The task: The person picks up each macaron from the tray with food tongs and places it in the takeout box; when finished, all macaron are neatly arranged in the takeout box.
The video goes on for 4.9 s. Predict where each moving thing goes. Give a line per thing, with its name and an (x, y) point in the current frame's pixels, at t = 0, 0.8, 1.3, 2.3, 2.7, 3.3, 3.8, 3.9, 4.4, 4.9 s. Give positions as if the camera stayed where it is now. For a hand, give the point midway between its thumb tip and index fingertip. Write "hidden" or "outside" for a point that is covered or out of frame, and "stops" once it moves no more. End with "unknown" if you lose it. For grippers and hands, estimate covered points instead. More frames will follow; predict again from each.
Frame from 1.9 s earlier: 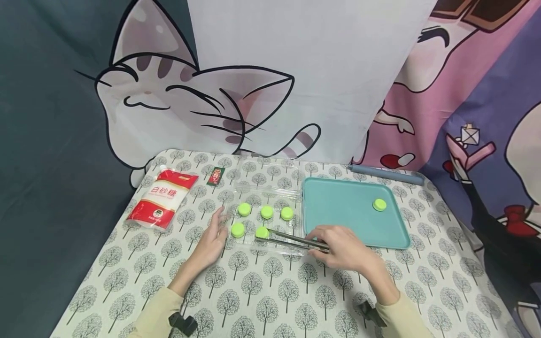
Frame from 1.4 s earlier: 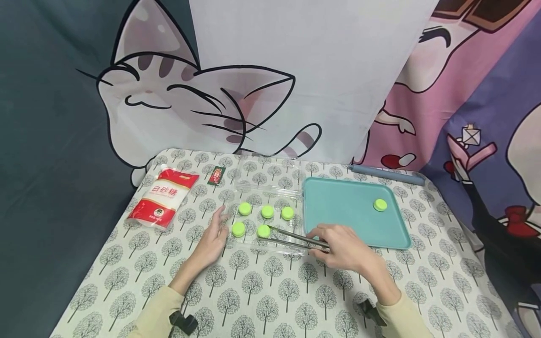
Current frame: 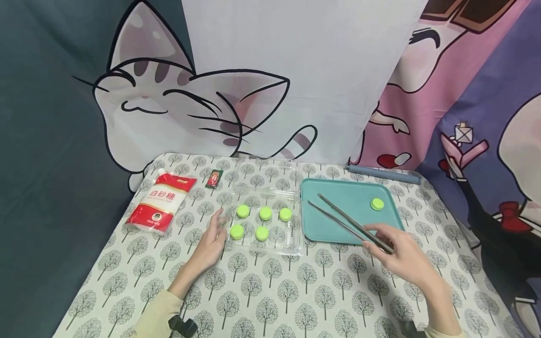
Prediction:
metal food tongs: (352, 224) (389, 223) (398, 226) (398, 229) (395, 229) (380, 225) (361, 226) (355, 227) (334, 235) (315, 234)
green macaron: (377, 204) (377, 204) (377, 204) (376, 204) (369, 201) (349, 194) (324, 197) (318, 200) (294, 215) (282, 229)
right hand: (364, 240) (399, 236) (409, 238) (409, 240) (405, 241) (390, 237) (372, 239) (367, 240) (346, 243) (330, 242)

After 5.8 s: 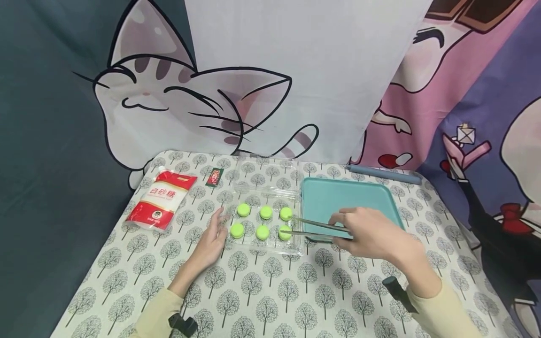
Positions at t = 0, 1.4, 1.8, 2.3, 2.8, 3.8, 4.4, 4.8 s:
metal food tongs: (320, 230) (408, 210) (420, 219) (423, 231) (420, 233) hidden (423, 243) (423, 243)
right hand: (332, 236) (418, 223) (431, 232) (437, 242) (431, 249) (387, 176) (328, 160) (305, 164)

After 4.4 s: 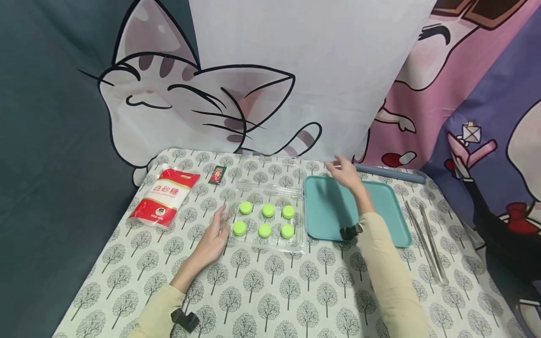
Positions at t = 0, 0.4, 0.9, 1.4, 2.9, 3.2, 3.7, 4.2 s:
left hand: (226, 216) (226, 215) (226, 215) (226, 215) (206, 210) (216, 222) (219, 238) (219, 239)
right hand: (331, 158) (308, 163) (310, 151) (314, 136) (310, 238) (307, 249) (303, 255) (307, 243)

